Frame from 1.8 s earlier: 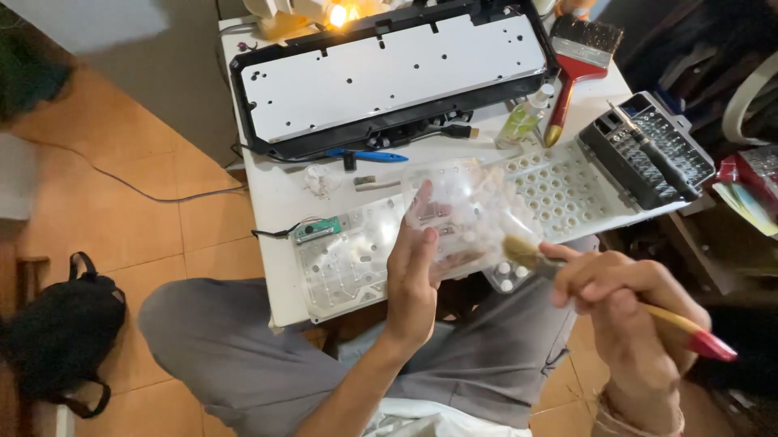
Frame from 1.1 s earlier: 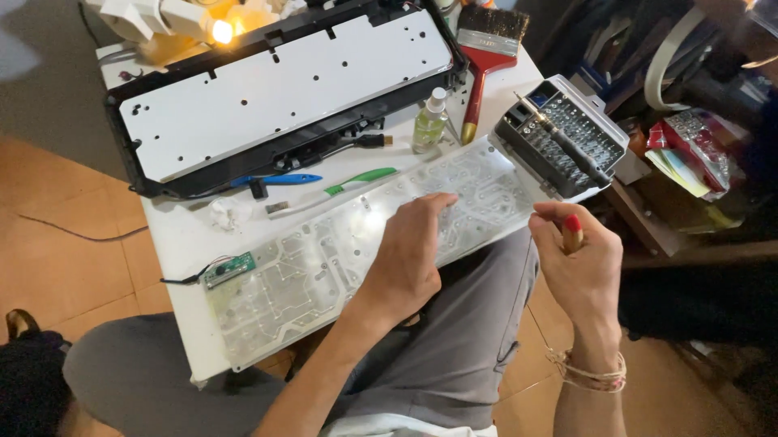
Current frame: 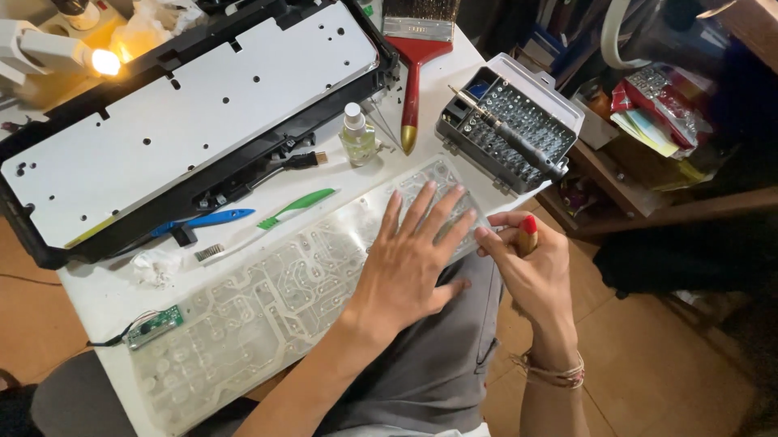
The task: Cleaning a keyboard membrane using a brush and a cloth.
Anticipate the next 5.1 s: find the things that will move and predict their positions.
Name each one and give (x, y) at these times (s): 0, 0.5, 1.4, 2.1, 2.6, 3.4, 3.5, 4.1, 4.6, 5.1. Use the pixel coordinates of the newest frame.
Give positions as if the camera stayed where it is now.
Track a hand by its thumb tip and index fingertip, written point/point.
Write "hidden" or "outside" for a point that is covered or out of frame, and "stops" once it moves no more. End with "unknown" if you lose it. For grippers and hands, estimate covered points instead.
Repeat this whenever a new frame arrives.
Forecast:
small wooden paintbrush with red tip: (526, 244) (533, 249) (532, 253) (530, 247) (520, 246) (477, 284) (474, 281) (453, 268) (406, 281) (333, 307)
left hand: (465, 281)/(474, 210) (461, 266)/(466, 206) (460, 242)/(471, 226) (442, 186)/(438, 160) (442, 183)/(441, 161) (418, 259)/(406, 223) (413, 277)/(390, 229) (340, 296)/(329, 266) (331, 315)/(326, 300) (270, 345)/(245, 321)
right hand: (479, 229)/(486, 229) (500, 228)/(489, 227) (497, 235)/(493, 225) (487, 241)/(491, 231) (480, 237)/(482, 234) (426, 269)/(468, 215) (427, 271)/(470, 204) (383, 271)/(381, 218) (346, 304)/(323, 254) (268, 347)/(246, 285)

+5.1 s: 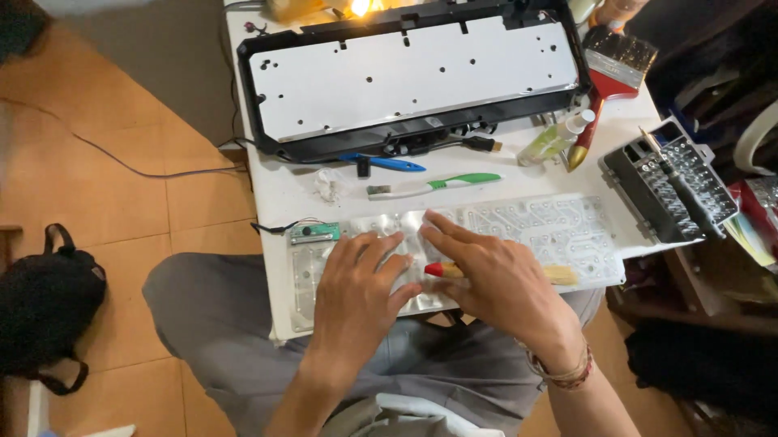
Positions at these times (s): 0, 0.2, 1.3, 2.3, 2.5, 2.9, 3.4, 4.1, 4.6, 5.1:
small wooden paintbrush with red tip: (501, 273) (498, 279) (412, 289) (394, 302) (395, 301) (387, 294) (383, 295) (384, 292) (399, 283) (389, 287)
left hand: (416, 287)/(407, 258) (407, 296)/(402, 259) (344, 331)/(318, 280) (331, 334)/(302, 272) (312, 331)/(296, 287) (303, 304)/(291, 270) (323, 326)/(304, 281) (324, 324)/(308, 273) (321, 322)/(311, 272) (324, 321)/(303, 278)
right hand: (426, 287)/(423, 228) (433, 293)/(415, 234) (355, 307)/(335, 249) (331, 330)/(321, 268) (334, 333)/(319, 274) (328, 310)/(321, 285) (325, 311)/(312, 267) (332, 299)/(314, 272) (380, 295)/(333, 270) (368, 289)/(318, 271)

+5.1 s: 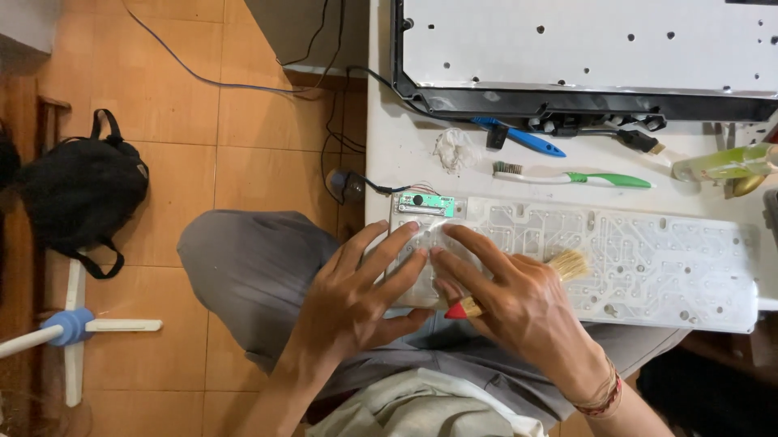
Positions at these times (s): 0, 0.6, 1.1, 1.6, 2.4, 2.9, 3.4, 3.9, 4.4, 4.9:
small wooden paintbrush with red tip: (515, 288) (516, 285) (527, 287) (518, 289) (555, 297) (564, 324) (577, 347) (557, 352) (546, 357) (549, 358)
left hand: (437, 307)/(422, 255) (438, 304)/(422, 251) (451, 315)/(430, 239) (451, 308)/(418, 236) (465, 312)/(463, 244) (461, 309)/(472, 266) (527, 328)/(535, 281) (487, 312)/(482, 308) (475, 306)/(476, 307) (463, 301)/(474, 305)
right hand: (481, 280)/(437, 251) (464, 273)/(433, 251) (482, 286)/(450, 243) (439, 302)/(449, 237) (478, 298)/(499, 226) (481, 324)/(503, 250) (541, 333)/(552, 269) (522, 333)/(509, 295) (518, 338)/(492, 303) (502, 331)/(502, 299)

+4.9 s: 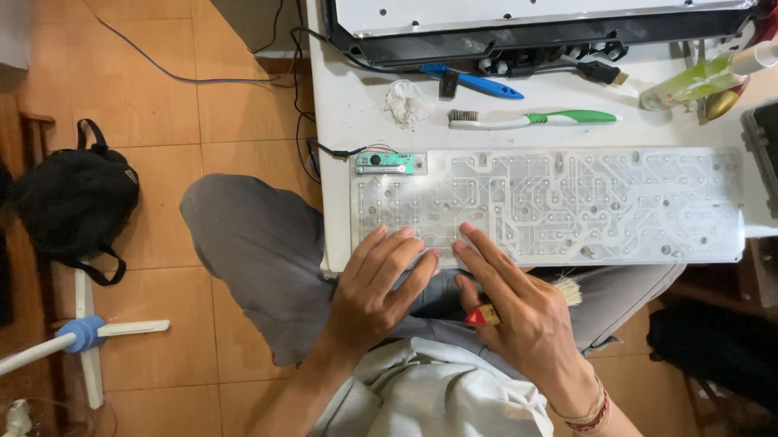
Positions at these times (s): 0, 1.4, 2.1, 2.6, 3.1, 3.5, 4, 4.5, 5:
small wooden paintbrush with red tip: (521, 306) (490, 306) (492, 128) (490, 140) stops
left hand: (424, 255)/(433, 257) (387, 271)/(385, 248) (416, 202)/(408, 201) (594, 346)/(573, 252) unknown
right hand: (463, 280)/(458, 246) (433, 290)/(407, 239) (431, 143)/(430, 119) (467, 177)/(464, 142) (467, 225)/(465, 202) (402, 254)/(395, 236) (362, 255)/(358, 221) (374, 247)/(376, 221) (380, 254)/(378, 230)

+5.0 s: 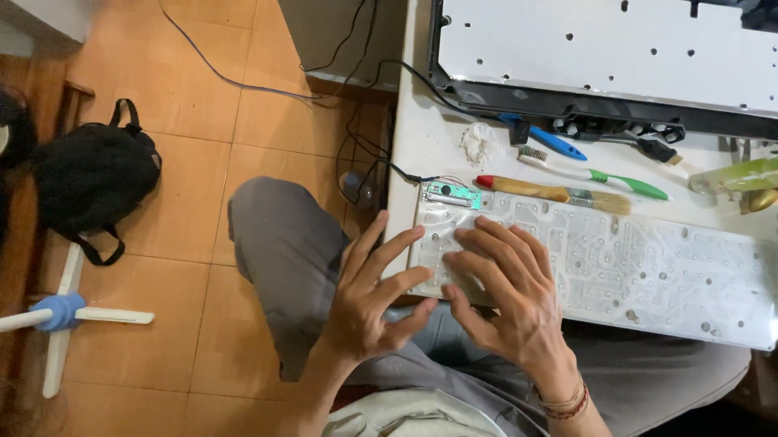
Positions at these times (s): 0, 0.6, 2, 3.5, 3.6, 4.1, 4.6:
left hand: (433, 296)/(430, 273) (470, 310)/(475, 266) (524, 295)/(532, 293) (564, 276)/(559, 265) (571, 275)/(577, 250) (609, 291)/(611, 230) (610, 291)/(635, 240)
right hand: (447, 282)/(451, 258) (487, 291)/(487, 268) (568, 291)/(578, 275) (584, 275)/(580, 247) (594, 273)/(600, 245) (618, 294)/(636, 238) (633, 290)/(663, 237)

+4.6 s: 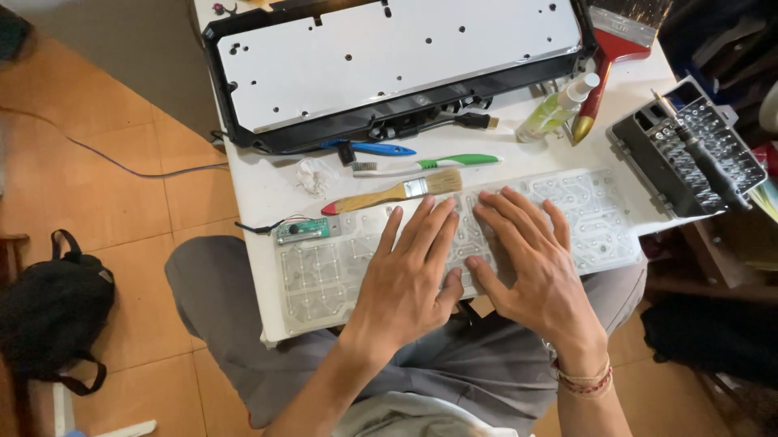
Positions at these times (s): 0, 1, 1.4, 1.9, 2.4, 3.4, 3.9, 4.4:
left hand: (454, 268)/(455, 216) (512, 261)/(510, 211) (527, 254)/(525, 202) (561, 243)/(566, 182) (568, 246)/(590, 188) (598, 250)/(632, 187) (575, 251)/(634, 188) (585, 249)/(639, 220)
right hand: (468, 262)/(473, 206) (538, 240)/(551, 195) (549, 234)/(561, 191) (571, 225)/(598, 176) (587, 225)/(617, 180) (625, 245)/(654, 216) (631, 242)/(661, 214) (638, 258)/(669, 235)

